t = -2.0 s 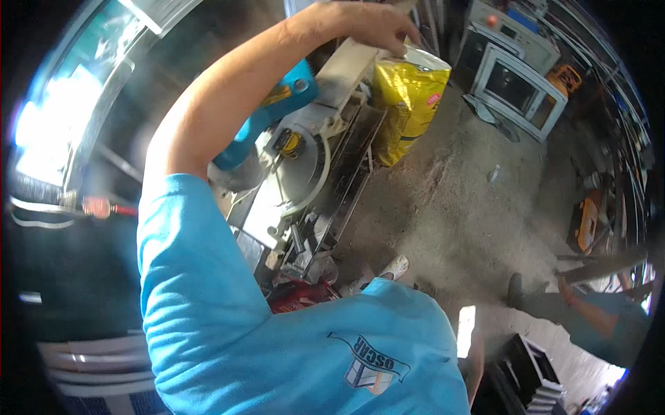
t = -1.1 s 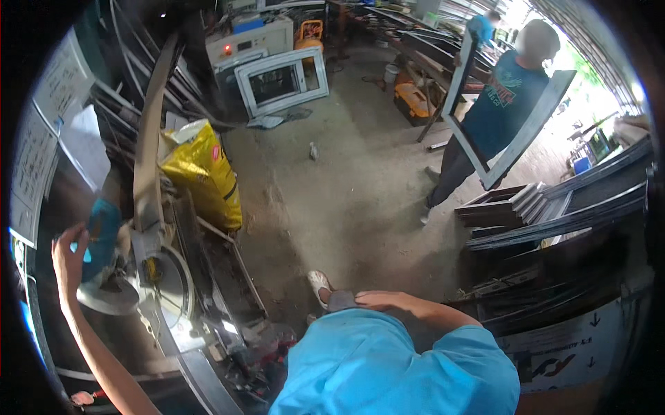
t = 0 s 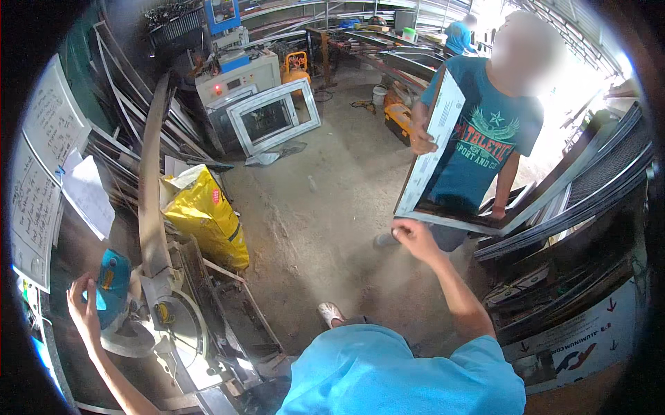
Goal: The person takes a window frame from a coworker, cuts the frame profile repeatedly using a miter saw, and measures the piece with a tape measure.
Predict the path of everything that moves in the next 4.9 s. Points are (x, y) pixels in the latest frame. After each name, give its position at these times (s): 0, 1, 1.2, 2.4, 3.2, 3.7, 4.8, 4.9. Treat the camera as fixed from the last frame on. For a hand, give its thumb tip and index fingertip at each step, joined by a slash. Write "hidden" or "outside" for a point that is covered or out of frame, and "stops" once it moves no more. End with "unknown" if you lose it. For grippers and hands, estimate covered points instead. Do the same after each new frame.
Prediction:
brown window frame with white film: (442, 218) (435, 216) (436, 217) (454, 223) (521, 330) (225, 365) (330, 317) (329, 321)
left hand: (89, 283)/(88, 278) (153, 322)/(146, 306) (167, 327)/(161, 310) (240, 315)/(236, 292) (428, 303)/(439, 280) (242, 352)/(226, 328) (315, 376)/(314, 373) (317, 374)/(317, 371)
right hand: (394, 234)/(394, 226) (427, 189)/(454, 170) (433, 175)/(455, 160) (442, 174)/(456, 150) (259, 387)/(229, 219) unknown

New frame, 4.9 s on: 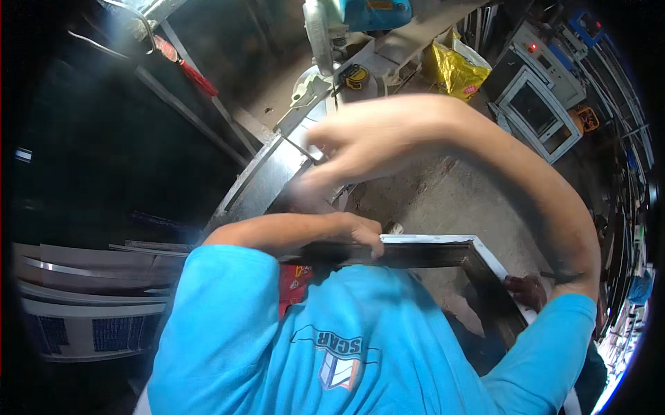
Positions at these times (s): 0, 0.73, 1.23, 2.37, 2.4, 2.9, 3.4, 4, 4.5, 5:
brown window frame with white film: (431, 249) (354, 221) (329, 203) (355, 222) (354, 223) (319, 229) (308, 225) (287, 205) (293, 195) (284, 180)
yellow and black tape measure: (355, 77) (355, 77) (355, 77) (355, 77) (355, 77) (355, 77) (360, 88) (385, 82) (398, 124) (386, 108)
left hand: (375, 257)/(369, 254) (283, 281)/(280, 279) (257, 304)/(258, 299) (301, 392)/(291, 388) (302, 395)/(291, 391) (301, 401)/(291, 400) (266, 365)/(260, 366) (250, 347)/(244, 348) (255, 332)/(248, 335) (266, 325)/(257, 329)
right hand: (304, 202)/(320, 156) (445, 273)/(445, 245) (417, 225)/(406, 202) (310, 237)/(297, 235) (303, 242)/(292, 239) (262, 258)/(251, 252) (372, 92)/(371, 83) (376, 89)/(379, 75) (397, 136)/(404, 116) (354, 122)/(358, 104)

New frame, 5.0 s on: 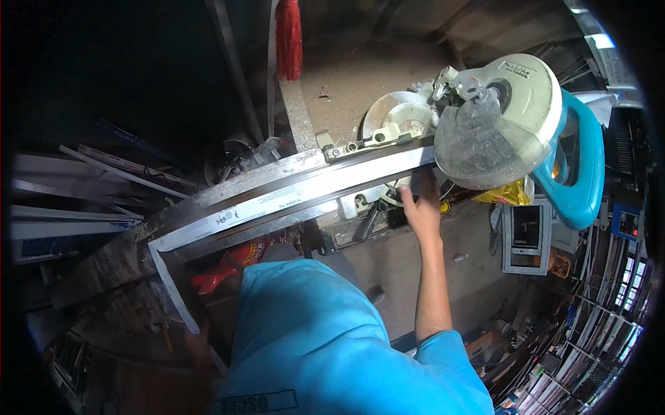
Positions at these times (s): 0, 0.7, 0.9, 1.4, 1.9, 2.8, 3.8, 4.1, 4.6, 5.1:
brown window frame with white film: (291, 195) (296, 200) (300, 199) (308, 202) (315, 197) (305, 206) (307, 198) (310, 193) (320, 192) (322, 191)
right hand: (404, 189)/(421, 171) (395, 177)/(422, 157) (395, 179)/(418, 161) (404, 178)/(421, 164) (422, 182)/(440, 164) (395, 189)/(423, 168) (368, 192)/(401, 168) (373, 188)/(409, 162) (382, 185)/(410, 158) (385, 182)/(408, 165)

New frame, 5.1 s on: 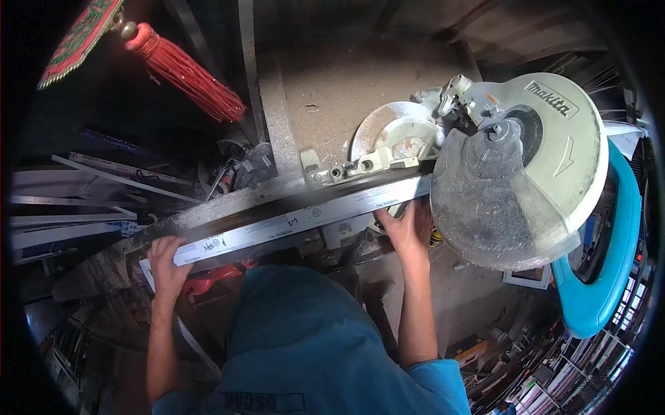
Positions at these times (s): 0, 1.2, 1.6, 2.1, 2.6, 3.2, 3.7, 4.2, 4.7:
brown window frame with white film: (306, 216) (258, 225) (261, 230) (264, 228) (263, 226) (264, 213) (257, 213) (349, 183) (354, 181)
left hand: (190, 264)/(182, 240) (341, 215)/(352, 182) (343, 219)/(356, 186) (345, 222)/(361, 193) (350, 219)/(359, 191) (354, 209)/(360, 183) (354, 206)/(360, 179) (340, 202)/(344, 176) (332, 199)/(338, 172)
right hand: (378, 207)/(407, 188) (458, 171)/(453, 170) (471, 178)/(465, 177) (474, 184)/(469, 182) (478, 189)/(472, 185) unknown

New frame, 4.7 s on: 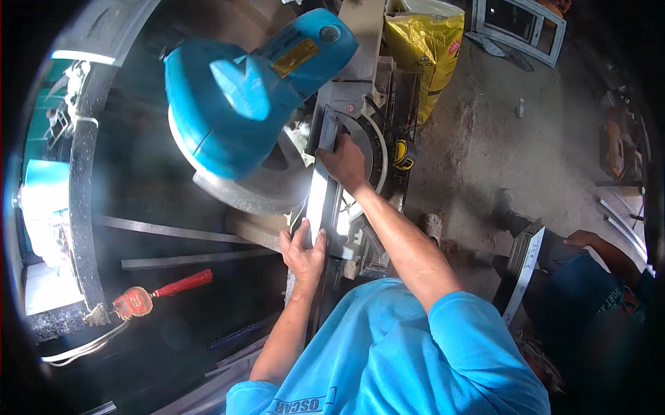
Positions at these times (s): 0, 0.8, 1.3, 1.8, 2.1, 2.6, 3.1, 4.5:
brown window frame with white film: (317, 213) (311, 214) (306, 277) (318, 280) (322, 279) (321, 277) (322, 282) (320, 283)
Makita miter saw with teal handle: (239, 119) (239, 119) (239, 119) (243, 123) (241, 130) (265, 158) (272, 163) (305, 167)
left hand: (322, 234)/(304, 221) (320, 238)/(301, 222) (334, 225)/(316, 209) stops
right hand: (318, 152)/(337, 144) (318, 159)/(330, 151) (344, 37)/(348, 54) (175, 16)/(244, 18) (185, 18)/(230, 35) (255, 59)/(306, 111) (293, 100)/(327, 141) (369, 176)/(367, 166)

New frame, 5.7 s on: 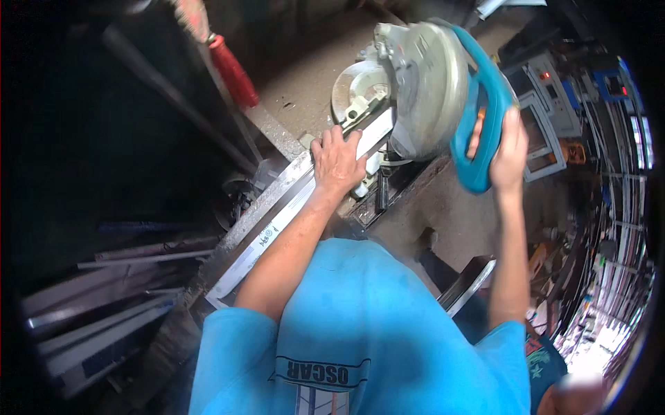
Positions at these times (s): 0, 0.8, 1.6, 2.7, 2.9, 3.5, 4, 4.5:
brown window frame with white film: (298, 199) (358, 144) (337, 149) (306, 204) (316, 215) (344, 261) (353, 269) (362, 278)
Makita miter saw with teal handle: (439, 93) (458, 48) stops
left hand: (362, 158)/(358, 135) (354, 161)/(349, 137) (337, 172)/(324, 149) (261, 273)/(243, 253) (257, 301)/(239, 278) (262, 355)/(236, 340) (271, 369)/(251, 339) (277, 366)/(257, 331)
right hand: (512, 109)/(483, 123) (417, 94)/(412, 98) (521, 82)/(525, 84) (376, 136)/(378, 146) (377, 156)/(375, 153) (401, 215)/(394, 195) (410, 227)/(399, 209) (416, 237)/(403, 219)

